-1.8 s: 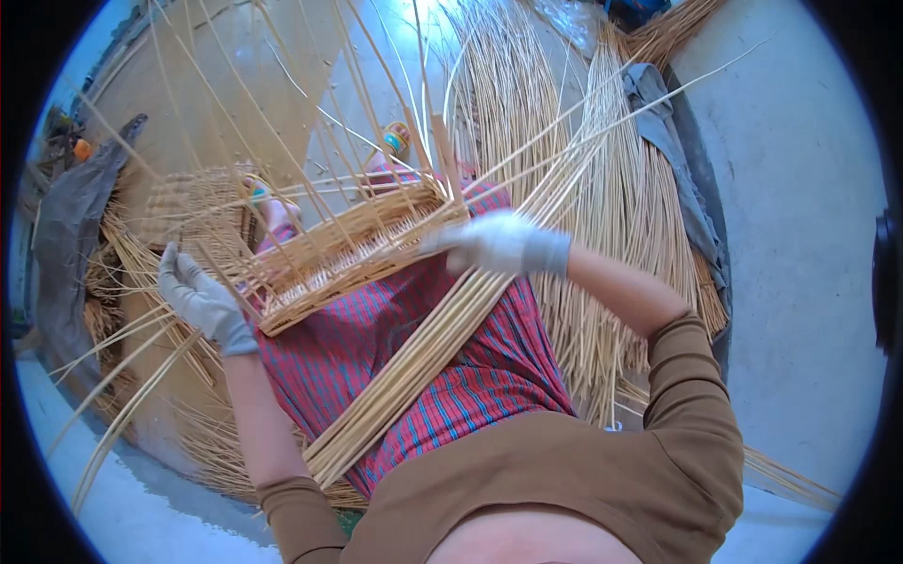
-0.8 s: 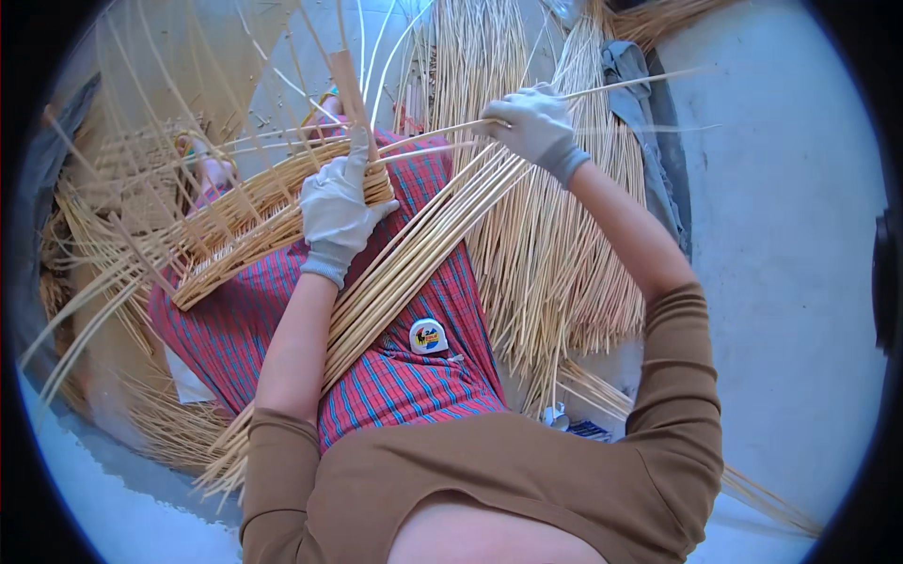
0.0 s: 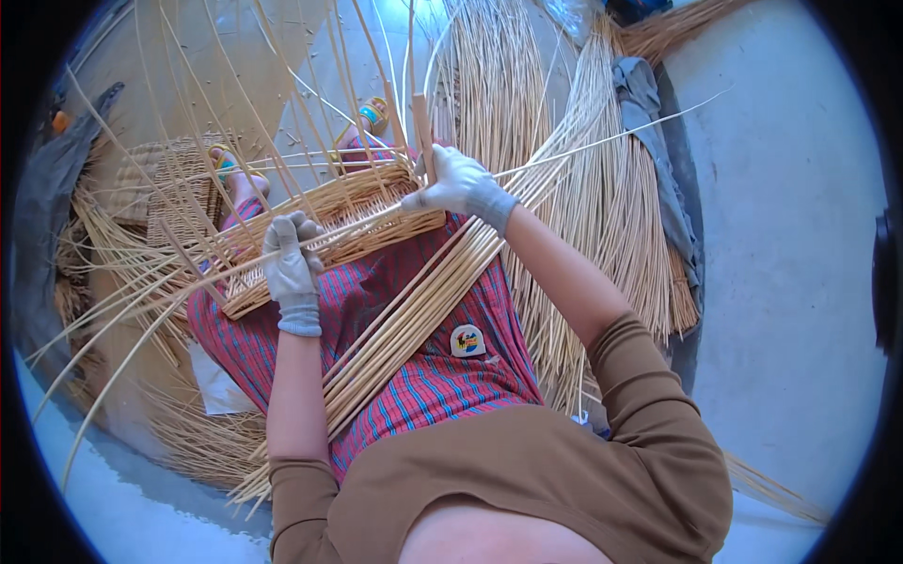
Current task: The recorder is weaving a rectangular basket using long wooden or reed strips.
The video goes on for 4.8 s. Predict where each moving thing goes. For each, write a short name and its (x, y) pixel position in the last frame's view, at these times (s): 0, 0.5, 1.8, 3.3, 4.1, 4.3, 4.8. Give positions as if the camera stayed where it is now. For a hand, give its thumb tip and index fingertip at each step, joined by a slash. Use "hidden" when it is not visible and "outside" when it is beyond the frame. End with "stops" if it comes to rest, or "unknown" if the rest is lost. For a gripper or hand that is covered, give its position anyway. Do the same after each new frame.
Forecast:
long reed strip: (233, 271) hidden (499, 202) (389, 179) (511, 175) (461, 157) (397, 61)
left hand: (281, 218)/(297, 217) (475, 74)/(440, 37) (248, 265)/(264, 235) (330, 235)/(329, 249) (369, 220)/(366, 204) (378, 207)/(377, 218) (377, 195)/(380, 217)
right hand: (401, 202)/(423, 169) (418, 163)/(432, 155) (463, 198)/(469, 194) (409, 167)/(398, 148) (477, 182)/(485, 178) (432, 160)/(440, 147) (386, 58)/(386, 54)

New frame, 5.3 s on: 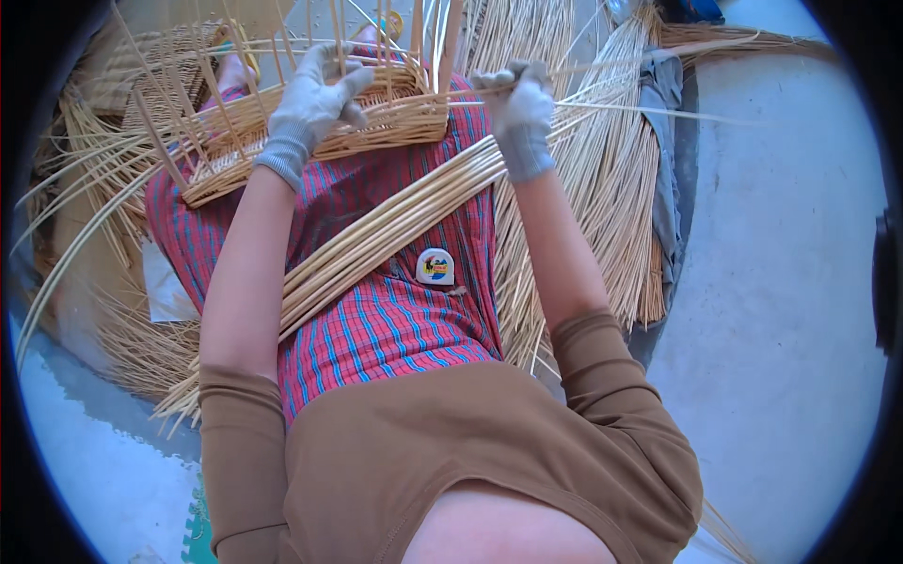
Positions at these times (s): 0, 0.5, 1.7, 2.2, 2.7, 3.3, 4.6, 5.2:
rectangular wicker basket: (310, 130) (302, 129) (292, 122) (273, 127) (273, 127) (292, 121) (305, 117) (310, 127)
long reed strip: hidden hidden hidden (343, 137) (441, 118) (483, 104) (452, 112) outside
left hand: (363, 67)/(349, 54) (367, 146)/(370, 94) (203, 126)/(210, 83) (166, 263)/(163, 254) (218, 211)/(221, 207) (260, 127)/(264, 139) (286, 123)/(271, 155) (341, 108)/(345, 132)
right hand: (532, 64)/(511, 71) (336, 61)/(344, 64) (326, 206)/(349, 180) (369, 152)/(364, 134) (381, 129)/(374, 109) (418, 107)/(417, 105) (416, 106)/(380, 134) (321, 15)/outside

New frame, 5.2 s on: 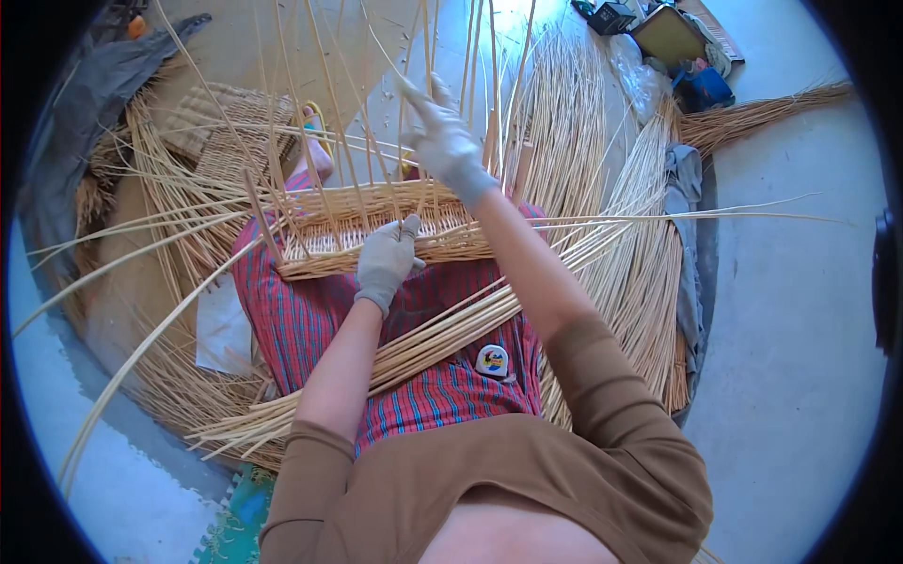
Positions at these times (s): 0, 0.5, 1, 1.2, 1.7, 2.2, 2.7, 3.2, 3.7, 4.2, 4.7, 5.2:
rectangular wicker basket: (384, 228) (383, 228) (386, 234) (384, 229) (388, 226) (388, 226) (388, 222) (398, 226) (399, 220) (410, 218) (396, 222) (382, 229)
long reed strip: (406, 87) (577, 215) (596, 196) (462, 102) hidden hidden hidden hidden hidden hidden hidden hidden
long reed strip: hidden hidden hidden hidden (457, 318) (475, 254) (479, 249) (470, 254) (507, 241) (309, 91) (465, 234) (503, 217)
left hand: (417, 218)/(416, 239) (428, 203)/(394, 194) (472, 216)/(469, 225) (470, 207)/(465, 225) (383, 282)/(385, 262) (312, 320)/(311, 314) (283, 266)/(270, 243) (288, 267)/(281, 248) (342, 249)/(336, 254) (331, 239)/(336, 251) (347, 233)/(327, 255) (389, 236)/(388, 237)
right hand: (408, 133)/(413, 85) (552, 211)/(535, 206) (566, 186)/(578, 184) (477, 117)/(484, 104) (455, 320)/(449, 309) (449, 286)/(438, 256) (472, 245)/(474, 241) (471, 247)/(469, 246) (459, 233)/(466, 232) (296, 136)/(317, 105) (459, 224)/(432, 241) (468, 211)/(478, 203)

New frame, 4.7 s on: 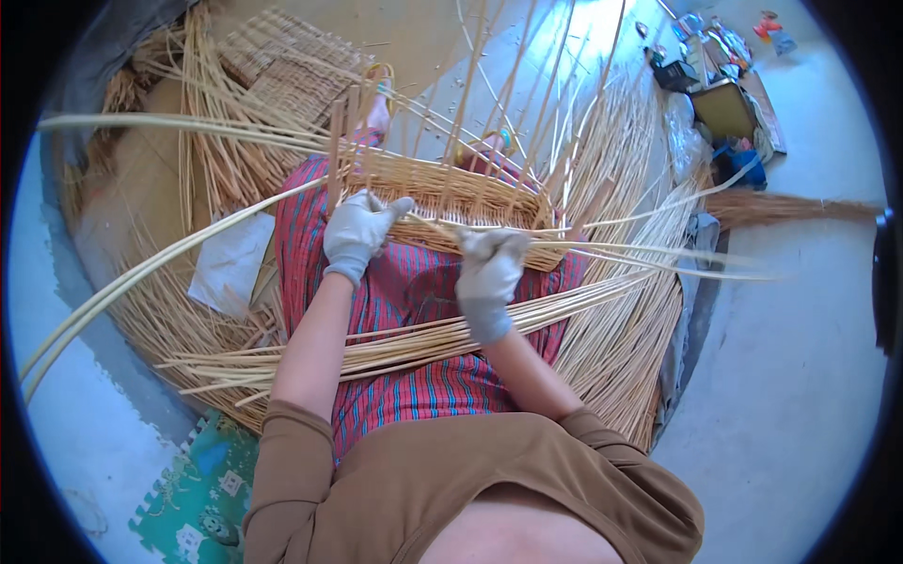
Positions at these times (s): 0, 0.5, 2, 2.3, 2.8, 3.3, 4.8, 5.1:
rectangular wicker basket: (449, 209) (438, 211) (452, 218) (457, 221) (457, 220) (468, 215) (474, 226) (479, 221)
long reed strip: (529, 243) (563, 238) (627, 232) (614, 265) hidden hidden hidden hidden
long reed strip: hidden hidden hidden hidden hidden hidden (352, 363) (403, 464)
left hand: (412, 204)/(381, 219) (452, 221)/(448, 221) (512, 216)/(500, 228) (500, 219)/(492, 197) (366, 246)/(380, 175) (411, 221)/(430, 187) (265, 219)/(249, 194) (318, 226)/(321, 200)
right hand: (531, 233)/(500, 240) (535, 222)/(546, 219) (610, 216)/(625, 205) (516, 278)/(526, 258) (529, 263)/(538, 216) (420, 236)/(442, 190) (351, 360)/(329, 333) (298, 412)/(286, 380)

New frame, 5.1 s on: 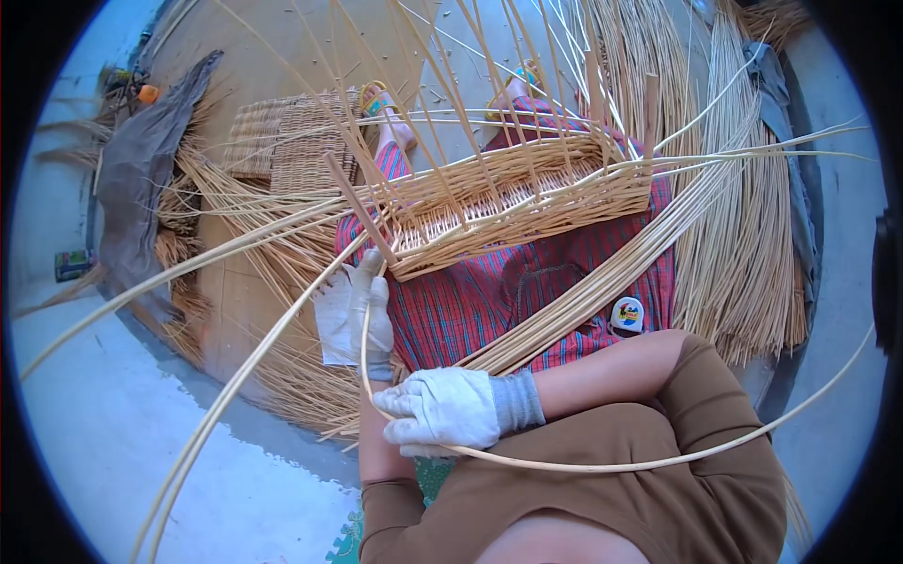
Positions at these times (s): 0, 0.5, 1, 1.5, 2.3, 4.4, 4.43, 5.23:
rectangular wicker basket: (511, 204) (501, 199) (486, 202) (473, 212) (507, 199) (527, 200) (528, 204) (541, 208)
long reed strip: (529, 464) (516, 462) (498, 442) (559, 187) (344, 140) (691, 163) (693, 164) (719, 175)
left hand: (380, 280)/(372, 254) (359, 231)/(380, 212) (343, 223)/(384, 253) (335, 218)/(382, 243) (420, 240)/(405, 240) (454, 182)/(439, 156) (464, 178)/(449, 146) (530, 162)/(511, 143)
right hand: (419, 452)/(400, 430) (433, 424)/(396, 412) (445, 419)/(438, 413) (508, 198)/(522, 201) (382, 165)/(331, 123) (638, 166)/(644, 163) (649, 169)/(661, 164) (710, 162)/(706, 163)

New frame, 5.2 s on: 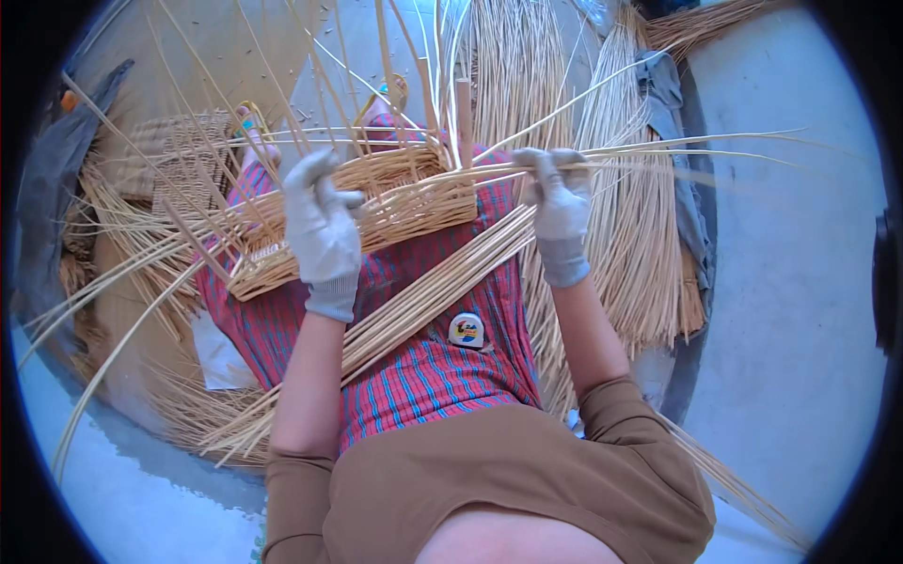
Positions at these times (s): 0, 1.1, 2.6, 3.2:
rectangular wicker basket: (346, 219) (353, 222) (320, 222) (324, 211)
long reed strip: (557, 166) (526, 133) hidden hidden
left hand: (338, 174)/(322, 157) (464, 214)/(441, 136) (453, 199)/(449, 133) (536, 239)/(525, 140)
right hand: (546, 155)/(541, 157) (531, 93)/(534, 89) (472, 181)/(468, 160) (450, 64)/(446, 46)

